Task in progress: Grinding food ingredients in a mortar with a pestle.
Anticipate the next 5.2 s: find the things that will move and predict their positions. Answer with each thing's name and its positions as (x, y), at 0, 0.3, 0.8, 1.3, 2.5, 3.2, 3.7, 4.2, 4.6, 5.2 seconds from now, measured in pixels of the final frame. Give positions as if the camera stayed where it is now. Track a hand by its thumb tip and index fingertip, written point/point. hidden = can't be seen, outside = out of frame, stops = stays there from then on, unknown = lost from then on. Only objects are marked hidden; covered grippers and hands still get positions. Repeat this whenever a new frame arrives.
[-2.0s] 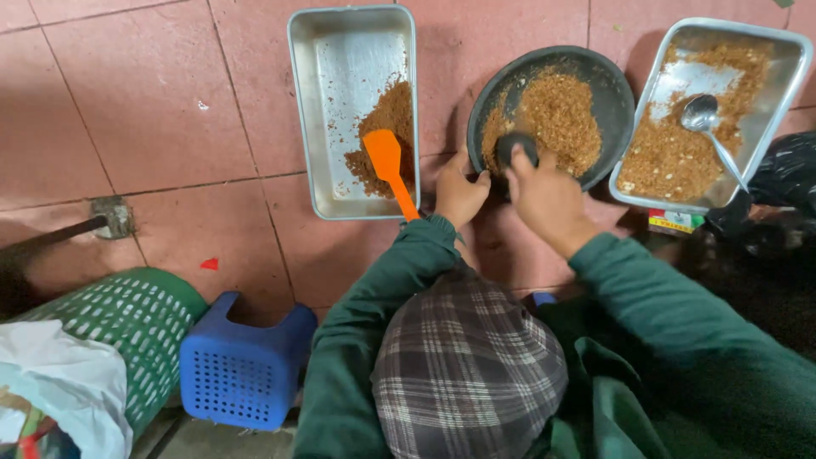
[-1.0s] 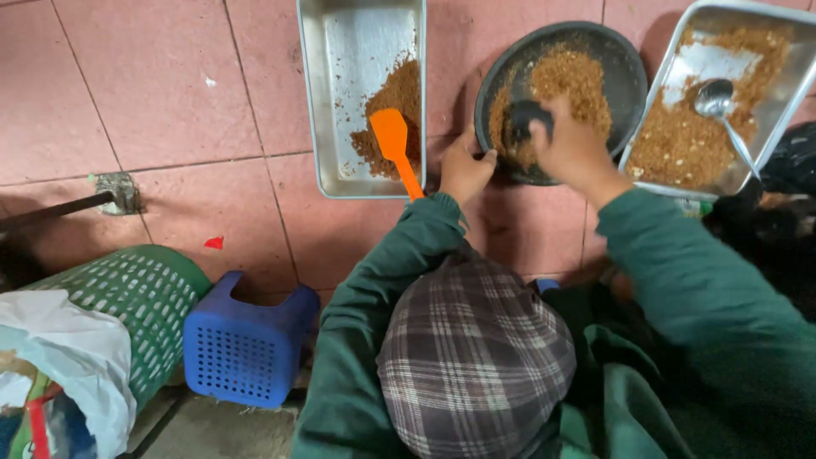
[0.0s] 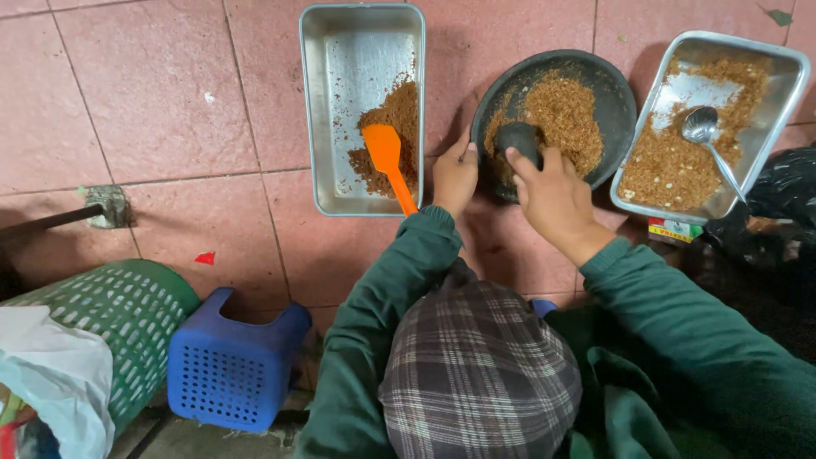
dark stone pestle: (519, 142) (536, 135) (521, 157) (527, 118) (531, 149) (523, 174) (547, 180) (529, 148) (523, 174) (529, 136)
left hand: (473, 145)/(470, 124) (483, 147)/(475, 126) (481, 149)/(477, 122) (485, 152)/(479, 123) (486, 152)/(481, 123) (485, 153)/(480, 124) (488, 155)/(479, 129) (488, 160)/(484, 139) stops
right hand: (518, 184)/(508, 151) (533, 174)/(528, 142) (522, 182)/(526, 150) (529, 130)/(540, 104) (534, 168)/(541, 140) (514, 196)/(519, 161) (547, 211)/(554, 177) (530, 167)/(546, 139) (519, 202)/(527, 166) (532, 156)/(547, 130)

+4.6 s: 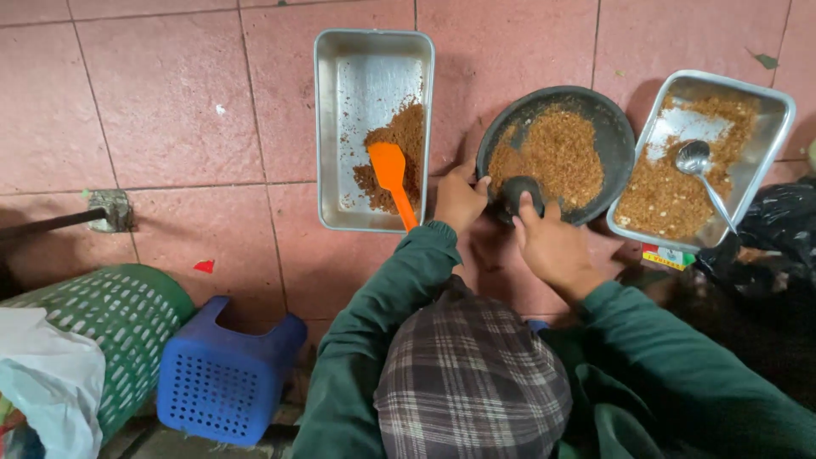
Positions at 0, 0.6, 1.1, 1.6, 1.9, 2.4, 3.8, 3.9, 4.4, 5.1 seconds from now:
dark stone pestle: (520, 195) (526, 160) (536, 136) (535, 179) (517, 166) (528, 150) (530, 133) (529, 128) (493, 155) (526, 167)
right hand: (516, 222)/(524, 188) (529, 179)/(543, 155) (539, 137)/(550, 119) (536, 193)/(548, 169) (522, 188)/(529, 164) (530, 161)/(543, 138) (529, 148)/(538, 133) (530, 136)/(547, 114) (497, 175)/(505, 151) (522, 191)/(537, 164)

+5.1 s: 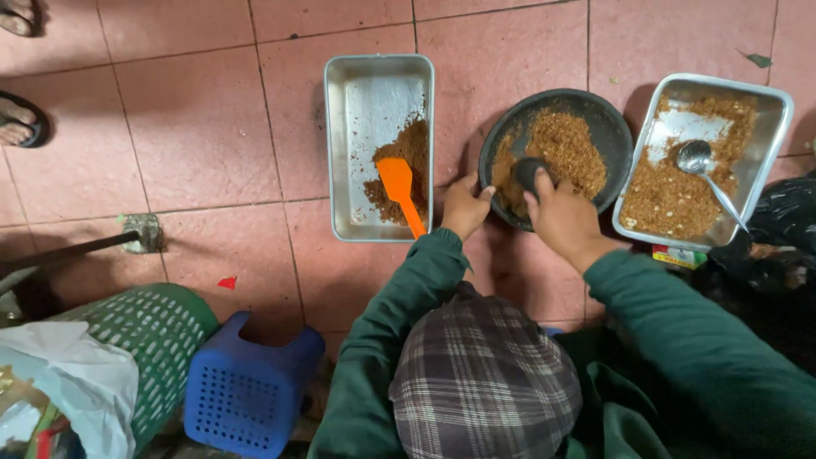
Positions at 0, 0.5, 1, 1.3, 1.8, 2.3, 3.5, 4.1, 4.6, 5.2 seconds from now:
dark stone pestle: (530, 175) (526, 175) (526, 200) (551, 122) (539, 159) (543, 125) (527, 161) (533, 146) (526, 134) (540, 207)
right hand: (527, 198)/(541, 171) (522, 199)/(535, 177) (523, 218)/(537, 185) (544, 131)/(559, 118) (541, 168)/(555, 158) (541, 131)/(558, 113) (528, 172)/(540, 148) (534, 158)/(550, 136) (524, 156)/(538, 136) (541, 234)/(553, 203)

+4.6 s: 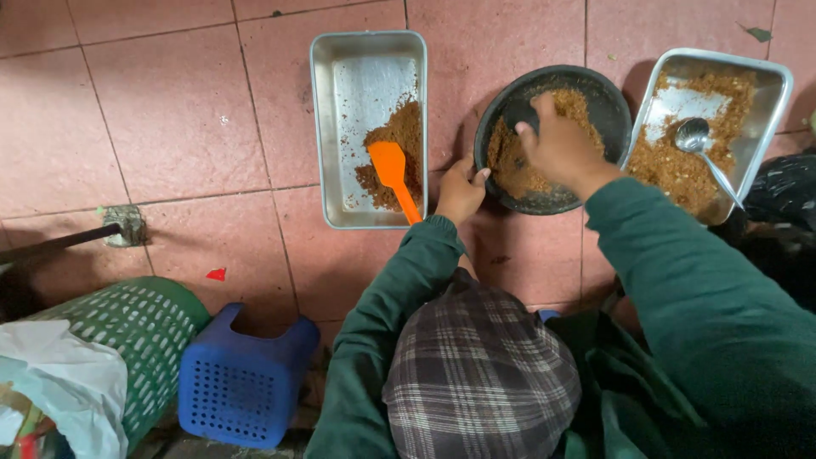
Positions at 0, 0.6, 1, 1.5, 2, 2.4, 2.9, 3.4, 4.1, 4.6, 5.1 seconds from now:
dark stone pestle: (520, 115) (537, 190) (526, 184) (518, 171) (522, 184) (523, 188) (518, 174) (510, 168) (532, 108) (505, 151) (519, 166)
right hand: (519, 138)/(534, 117) (538, 218)/(550, 186) (525, 210)/(538, 180) (518, 193)/(531, 165) (517, 211)/(527, 178) (515, 211)/(525, 177) (517, 196)/(526, 167) (516, 202)/(503, 180) (534, 114)/(547, 94) (505, 177)/(506, 152) (517, 196)/(523, 167)

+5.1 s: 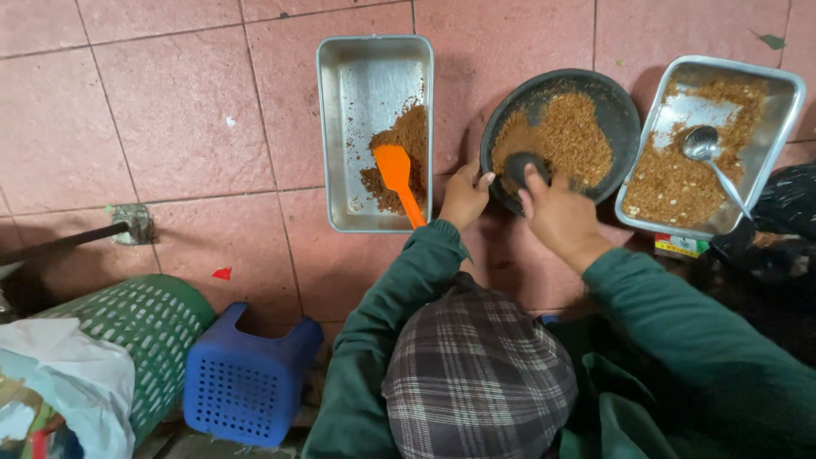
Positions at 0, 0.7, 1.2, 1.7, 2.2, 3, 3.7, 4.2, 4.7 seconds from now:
dark stone pestle: (524, 170) (531, 164) (522, 186) (509, 157) (516, 173) (568, 191) (536, 132) (533, 135) (536, 141)
right hand: (521, 199)/(528, 170) (533, 180)/(541, 154) (522, 210)/(531, 179) (508, 178)/(516, 151) (513, 207)/(512, 178) (568, 209)/(578, 181) (540, 131)/(549, 118) (536, 134)/(552, 118) (539, 149)/(553, 127)

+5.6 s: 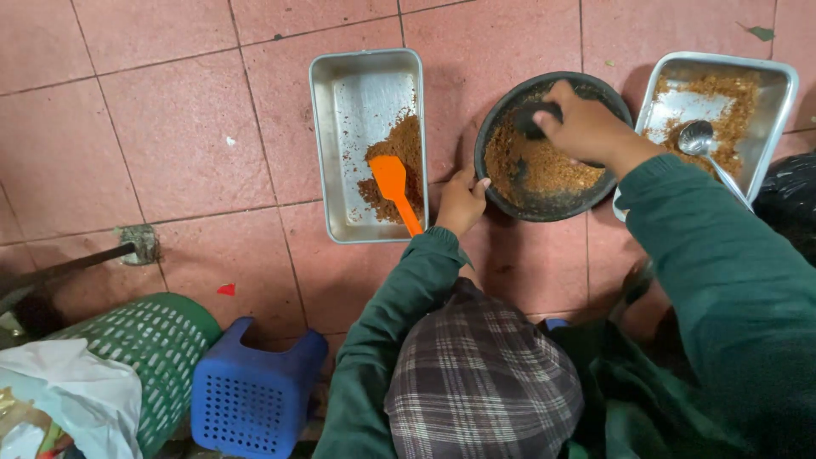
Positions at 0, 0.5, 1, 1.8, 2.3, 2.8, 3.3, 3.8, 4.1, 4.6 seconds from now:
dark stone pestle: (535, 119) (543, 147) (527, 166) (527, 162) (526, 150) (526, 156) (521, 152) (531, 148) (536, 180) (525, 153)
right hand: (531, 127)/(541, 109) (550, 152)/(563, 132) (531, 183)/(542, 160) (521, 187)/(532, 159) (528, 165)/(540, 144) (525, 176)/(538, 150) (517, 177)/(531, 151) (534, 153)/(549, 137) (535, 206)/(547, 177) (525, 171)/(540, 147)

